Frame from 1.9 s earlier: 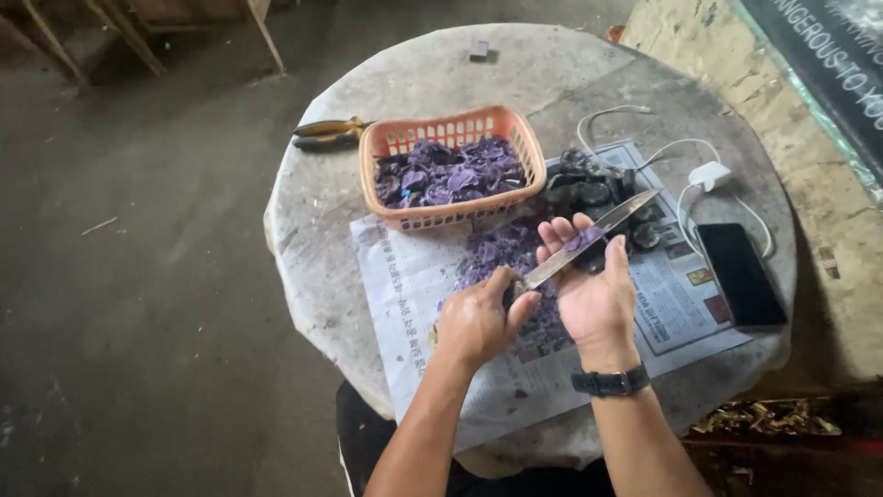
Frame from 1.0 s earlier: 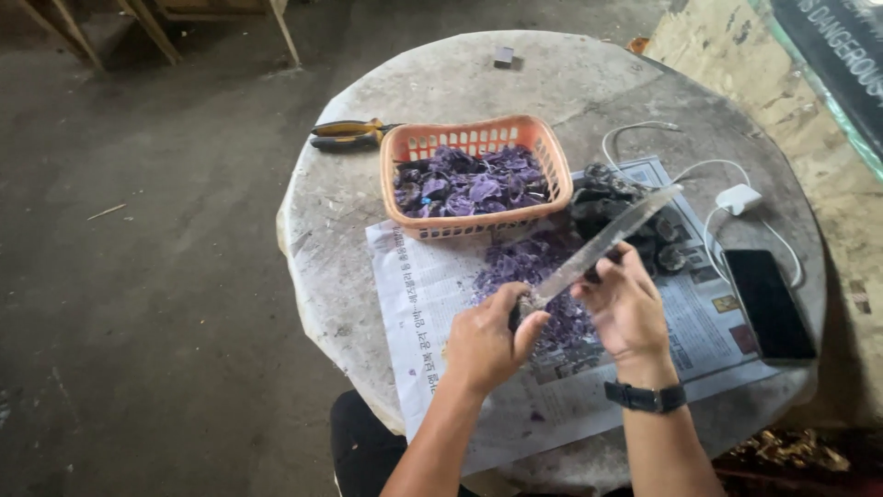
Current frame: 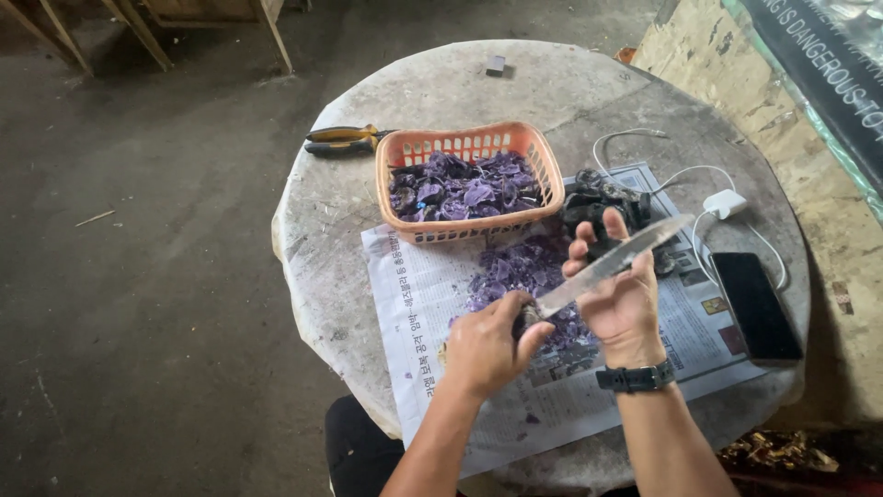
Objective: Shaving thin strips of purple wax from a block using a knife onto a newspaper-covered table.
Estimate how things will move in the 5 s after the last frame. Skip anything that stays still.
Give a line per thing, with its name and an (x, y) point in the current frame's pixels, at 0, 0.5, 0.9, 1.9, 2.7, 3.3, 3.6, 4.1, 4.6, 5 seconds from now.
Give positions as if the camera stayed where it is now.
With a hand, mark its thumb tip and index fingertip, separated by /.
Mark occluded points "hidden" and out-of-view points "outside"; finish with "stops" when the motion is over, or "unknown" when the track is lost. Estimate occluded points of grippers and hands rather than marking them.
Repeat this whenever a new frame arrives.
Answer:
long kitchen knife: (596, 273) (607, 277) (605, 279) (610, 283) (615, 287) (613, 288) (553, 251) (528, 218) (519, 223) (520, 228)
dark disc with purple wax: (604, 251) (609, 254) (616, 258) (620, 259) (626, 268) (631, 272) hidden hidden hidden hidden
dark disc with purple wax: hidden hidden hidden hidden hidden hidden hidden hidden (477, 182) (521, 158)
left hand: (548, 326)/(530, 302) (552, 330)/(533, 306) (555, 331)/(535, 308) (560, 334)/(537, 310) (560, 335)/(539, 313) (562, 333)/(540, 313) (523, 309)/(510, 287) (495, 290)/(494, 279) (486, 293)/(490, 278) (494, 303)/(491, 280)
right hand: (638, 232)/(607, 214) (661, 236)/(621, 228) (665, 240)/(620, 234) (673, 241)/(622, 221) (684, 249)/(627, 235) (711, 250)/(620, 234) (643, 209)/(612, 211) (490, 177)/(472, 177) (473, 188)/(472, 178) (517, 130)/(520, 126)

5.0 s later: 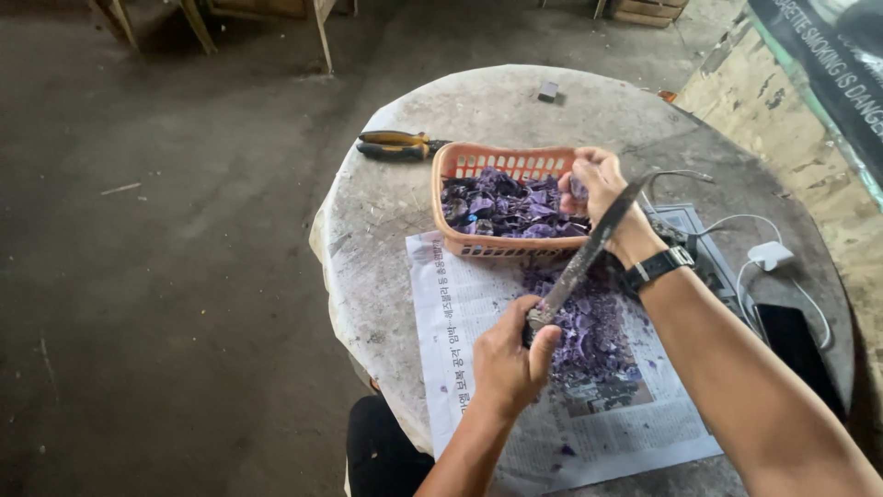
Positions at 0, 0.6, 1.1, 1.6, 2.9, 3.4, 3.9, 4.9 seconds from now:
long kitchen knife: (584, 258) (632, 284) (640, 286) (644, 288) (626, 264) (630, 271) (669, 305) (650, 285)
dark disc with purple wax: (579, 188) (656, 263) (672, 265) (664, 289) (646, 291) (645, 289) (648, 290) (654, 289)
left hand: (552, 331)/(542, 306) (591, 338)/(572, 316) (596, 336)/(574, 317) (602, 344)/(571, 319) (587, 329)/(565, 310) (585, 333)/(567, 313) (599, 355)/(580, 325) (600, 337)/(576, 318)
right hand: (580, 160)/(582, 156) (707, 234)/(643, 222) (730, 241)/(670, 253) (709, 262)/(653, 254) (646, 298)/(646, 267) (652, 300)/(652, 263) (676, 280)/(636, 268) (706, 264)/(624, 275)

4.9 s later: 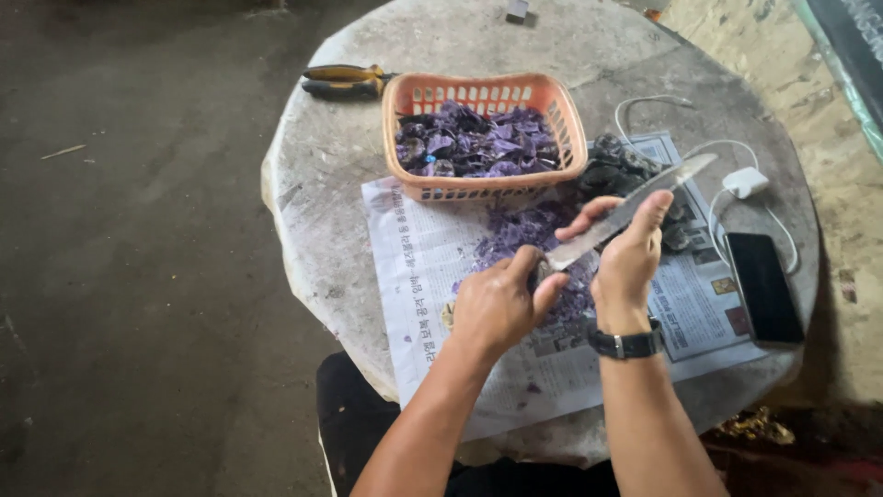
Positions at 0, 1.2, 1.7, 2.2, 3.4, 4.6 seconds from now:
long kitchen knife: (613, 222) (561, 193) (561, 182) (535, 177) (545, 210) (522, 188)
dark disc with purple wax: (615, 226) (659, 192) hidden hidden hidden hidden
dark round wax cup: hidden hidden hidden (443, 125) (592, 216) hidden
left hand: (561, 280)/(538, 262) (536, 258)/(517, 245) (525, 256)/(509, 238) (496, 256)/(492, 244) (521, 282)/(501, 252) (484, 276)/(482, 253)
right hand: (670, 196)/(586, 214) (639, 185)/(647, 172) (561, 98)/(561, 84) (435, 138)/(435, 128) (615, 231)/(602, 208) (426, 122)/(403, 108)

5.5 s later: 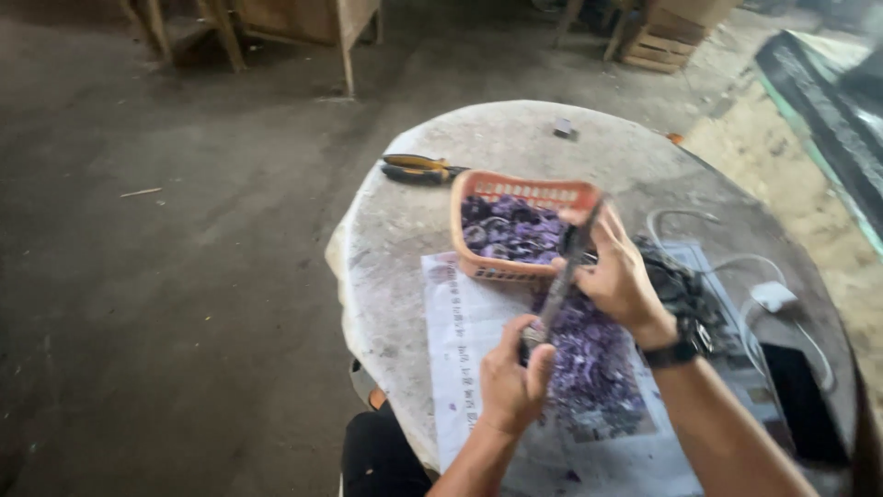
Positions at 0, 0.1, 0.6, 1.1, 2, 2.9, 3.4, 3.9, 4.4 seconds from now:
long kitchen knife: (563, 279) (563, 272) (562, 280) (571, 273) (569, 280) (663, 335) (666, 330) (642, 322) (661, 353)
dark round wax cup: (579, 246) (593, 265) (682, 289) hidden hidden hidden hidden hidden hidden
dark disc with purple wax: hidden hidden hidden hidden (600, 254) (663, 312) (672, 316) (666, 320) (653, 340)
left hand: (548, 348)/(537, 321) (547, 346)/(536, 321) (551, 354)/(541, 329) (553, 344)/(544, 322) (552, 351)/(542, 327) (604, 384)/(590, 352) (608, 379)/(588, 352) (605, 362)/(582, 346) (614, 406)/(584, 384)
right hand: (556, 261)/(564, 217) (584, 282)/(585, 242) (688, 294)/(698, 271) (610, 225)/(609, 212) (595, 259)/(589, 250) (757, 330)/(650, 283) (748, 315)/(668, 296) (718, 301)/(654, 286) (729, 340)/(641, 307)

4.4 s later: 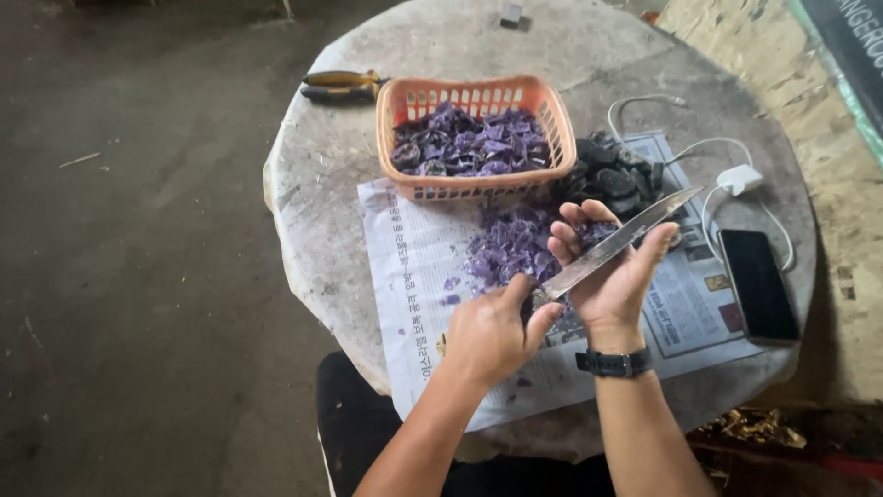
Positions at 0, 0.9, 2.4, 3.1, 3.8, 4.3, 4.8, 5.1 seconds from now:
long kitchen knife: (604, 250) (609, 251) (613, 239) (606, 229) (550, 230) (588, 224) (609, 230) (605, 229)
dark disc with purple wax: (599, 237) (604, 246) (610, 232) (612, 237) (613, 222) (592, 210) (604, 218) (617, 224)
left hand: (556, 310)/(530, 292) (566, 311)/(543, 299) (560, 307)/(533, 288) (552, 300)/(528, 285) (536, 281)/(522, 270) (543, 292)/(523, 272) (550, 302)/(532, 279) (550, 298)/(530, 277)
right hand: (674, 226)/(587, 205) (676, 224)/(575, 224) (663, 218)/(611, 200) (659, 205)/(587, 197) (640, 196)/(593, 186) (611, 205)/(593, 183) (670, 197)/(608, 187) (675, 201)/(611, 186)

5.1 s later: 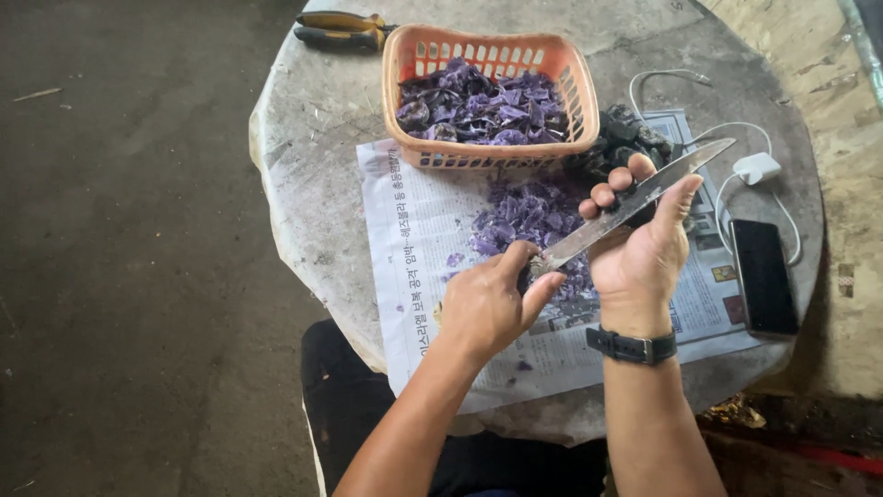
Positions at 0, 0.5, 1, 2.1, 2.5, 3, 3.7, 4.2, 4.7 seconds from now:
long kitchen knife: (621, 210) (598, 201) (609, 205) (614, 204) (602, 201) (611, 198) (594, 186) (598, 192) (632, 235)
dark disc with purple wax: (635, 204) (625, 208) (623, 212) (628, 201) (627, 199) (628, 188) hidden hidden (615, 222)
left hand: (557, 279)/(534, 256) (548, 267)/(527, 248) (556, 272)/(530, 253) (553, 275)/(529, 253) (553, 268)/(527, 250) (556, 277)/(530, 251) (546, 271)/(520, 248) (552, 277)/(526, 251) (560, 298)/(536, 266)
right hand: (703, 184)/(633, 163) (685, 172)/(612, 158) (682, 177)/(614, 154) (687, 176)/(634, 143) (674, 163)/(619, 145) (646, 189)/(637, 167) (586, 211)/(599, 194) (597, 206)/(611, 197) (638, 236)/(615, 195)

